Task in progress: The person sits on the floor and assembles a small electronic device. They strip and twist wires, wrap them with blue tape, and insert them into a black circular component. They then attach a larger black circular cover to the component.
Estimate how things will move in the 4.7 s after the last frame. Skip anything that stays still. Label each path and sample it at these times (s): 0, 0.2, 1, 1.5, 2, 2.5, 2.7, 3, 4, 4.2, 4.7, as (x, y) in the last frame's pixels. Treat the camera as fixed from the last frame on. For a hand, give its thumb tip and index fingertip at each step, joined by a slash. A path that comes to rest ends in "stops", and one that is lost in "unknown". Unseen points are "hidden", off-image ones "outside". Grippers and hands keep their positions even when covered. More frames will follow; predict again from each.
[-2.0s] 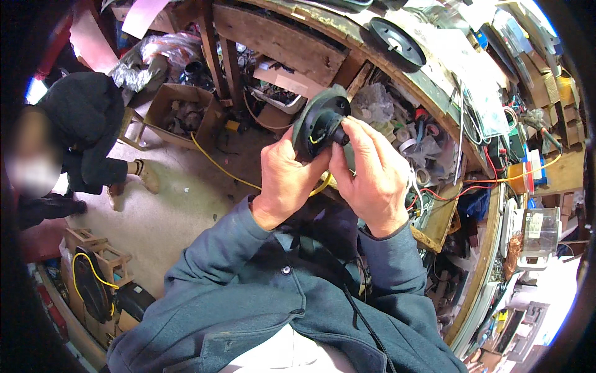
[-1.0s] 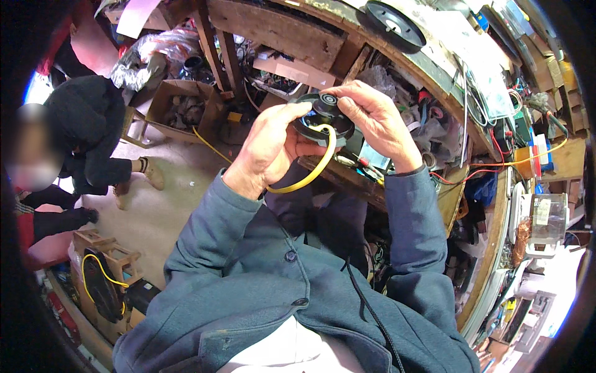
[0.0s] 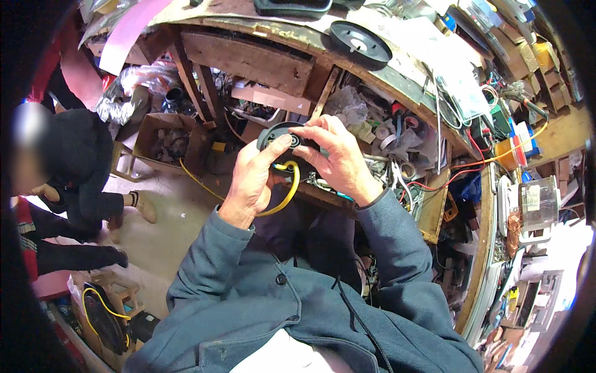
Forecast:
black round kettle base with yellow cord: (287, 144) (276, 145) (256, 158) (255, 160) (249, 164) (248, 166) (248, 167) (249, 166) (242, 173) stops
brown plastic-wrapped box: hidden hidden (324, 137) (329, 138) (341, 151) (338, 148) (341, 154) stops
left hand: (284, 138)/(291, 135) (272, 137)/(279, 128) (242, 154)/(249, 148) (240, 155)/(247, 151) (235, 159)/(242, 156) (235, 164)/(239, 158) (235, 165)/(239, 159) (236, 164)/(240, 158) (230, 172)/(234, 165) stops
right hand: (297, 154)/(295, 130) (304, 155)/(301, 127) (331, 169)/(332, 150) (340, 144)/(347, 137) (356, 161)/(358, 149) (354, 151)/(356, 144) (340, 139)/(339, 135) (324, 136)/(331, 132) (330, 133)/(337, 129) (335, 128)/(340, 127) (328, 125)/(324, 119)

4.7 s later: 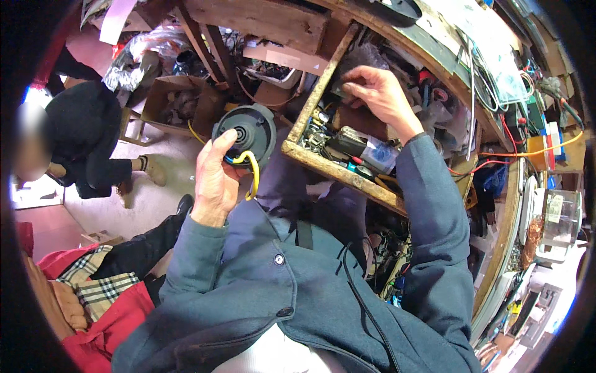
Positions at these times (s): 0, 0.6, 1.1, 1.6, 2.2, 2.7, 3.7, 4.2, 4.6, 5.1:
black round kettle base with yellow cord: (244, 136) (242, 120) (296, 81) (265, 72) (248, 80) (248, 78) (255, 108) (251, 110) (254, 118) (248, 131)
black circular cover with center hole: (390, 8) (390, 8) (390, 8) (390, 8) (390, 8) outside (248, 87) (240, 90) (245, 100) (233, 107)
small greenish plastic packet: (343, 92) (372, 104) hidden hidden (379, 104) stops
left hand: (230, 133)/(237, 126) (228, 115)/(237, 108) (288, 75)/(301, 70) (255, 63)/(268, 58) (234, 74)/(248, 67) (232, 73)/(246, 65) (257, 92)/(263, 77) (249, 98)/(256, 85) (246, 98)/(257, 87) (240, 101)/(252, 91)
right hand: (345, 88)/(340, 81) (380, 112)/(381, 106) (333, 83)/(336, 56) (306, 86)/(307, 86) (397, 21)/(402, 21) (402, 12)/(403, 5) (256, 131)/(249, 100) (261, 140)/(246, 90) (255, 153)/(247, 90) (244, 157)/(254, 86)

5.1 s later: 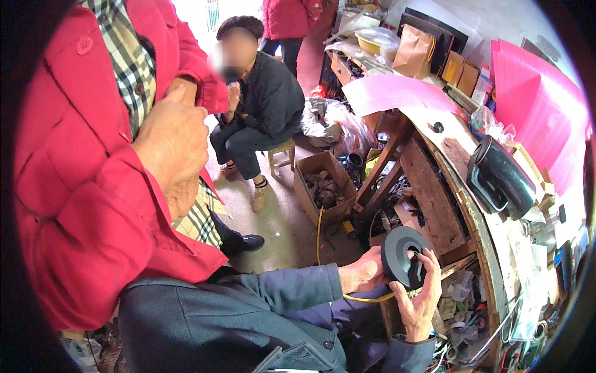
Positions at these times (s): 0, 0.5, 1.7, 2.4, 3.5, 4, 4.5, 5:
black round kettle base with yellow cord: (388, 269) (391, 247) (378, 247) (373, 251) stops
black circular cover with center hole: (407, 256) (398, 254) (375, 250) (370, 253) stops
left hand: (403, 252)/(408, 251) (375, 237)/(385, 236) (359, 241)/(369, 239) (354, 243)/(363, 242) stops
right hand: (390, 284)/(422, 256) (397, 292)/(423, 268) (434, 309)/(437, 302) (430, 295)/(431, 291) (426, 302)/(423, 297) (422, 309)/(420, 305) (424, 307)/(423, 303) (425, 304)/(417, 290)

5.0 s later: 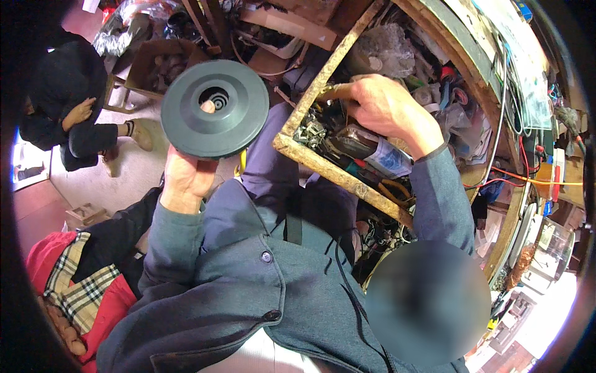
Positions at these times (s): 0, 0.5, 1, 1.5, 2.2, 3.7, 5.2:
black circular cover with center hole: (215, 108) (213, 108) (211, 109) (214, 109) (209, 110) (208, 115) (190, 172)
small clear bag of screws: hidden hidden hidden hidden (345, 96) (372, 67) hidden
left hand: (186, 121)/(198, 104) (185, 120)/(195, 104) (185, 123)/(194, 106) (186, 124)/(196, 108) (181, 127)/(191, 109) (185, 127)/(194, 110) (75, 156)/(121, 123)
right hand: (354, 107)/(326, 94) (350, 98)/(346, 86) (354, 103)/(343, 93) (345, 116)/(337, 106) (358, 86)/(353, 79) (390, 66)/(377, 52) (98, 313)/(94, 232)

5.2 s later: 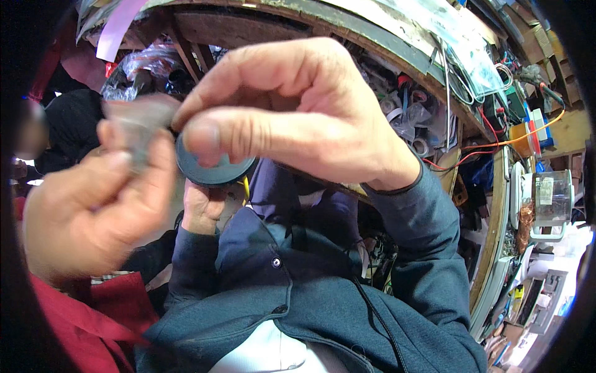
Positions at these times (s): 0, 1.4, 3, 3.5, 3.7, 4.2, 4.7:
black round kettle base with yellow cord: hidden (208, 150) (216, 146) stops
black circular cover with center hole: (214, 163) (207, 156) (215, 151) stops
left hand: (135, 146)/(168, 133) (194, 158)/(211, 149) (202, 153)/(217, 141) unknown
right hand: (188, 138)/(186, 132) (346, 128)/(343, 118) (335, 122)/(340, 122) (329, 124)/(325, 122) (331, 125)/(332, 126) (327, 120)/(325, 115) (330, 118)/(328, 113)

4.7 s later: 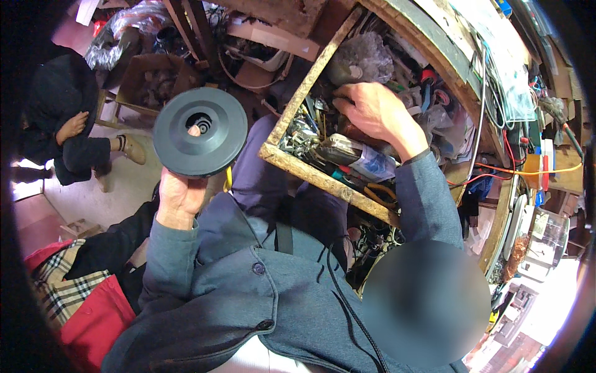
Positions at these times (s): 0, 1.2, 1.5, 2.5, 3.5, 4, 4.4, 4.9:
black round kettle base with yellow cord: (202, 126) (200, 127) (196, 131) (197, 132) (177, 142) (187, 138) (186, 141) (144, 178)
black circular cover with center hole: (200, 131) (197, 133) (194, 137) (193, 136) (173, 149) (182, 144) (181, 146) (141, 184)
small metal screw: hidden hidden hidden (158, 22) (110, 27) (119, 25) (110, 23) hidden
left hand: (187, 132)/(204, 118) (184, 131)/(204, 116) (172, 137)/(201, 119) (172, 141)/(194, 123) (160, 159)/(175, 126) (169, 155)/(182, 127) (169, 162)/(192, 134) (129, 215)/(104, 183)
right hand: (339, 104)/(337, 96) (329, 82)/(333, 89) (326, 91)/(332, 82) (188, 2)/(180, 0) (127, 27)/(131, 12) (134, 32)/(139, 12) (118, 29)/(125, 14) unknown

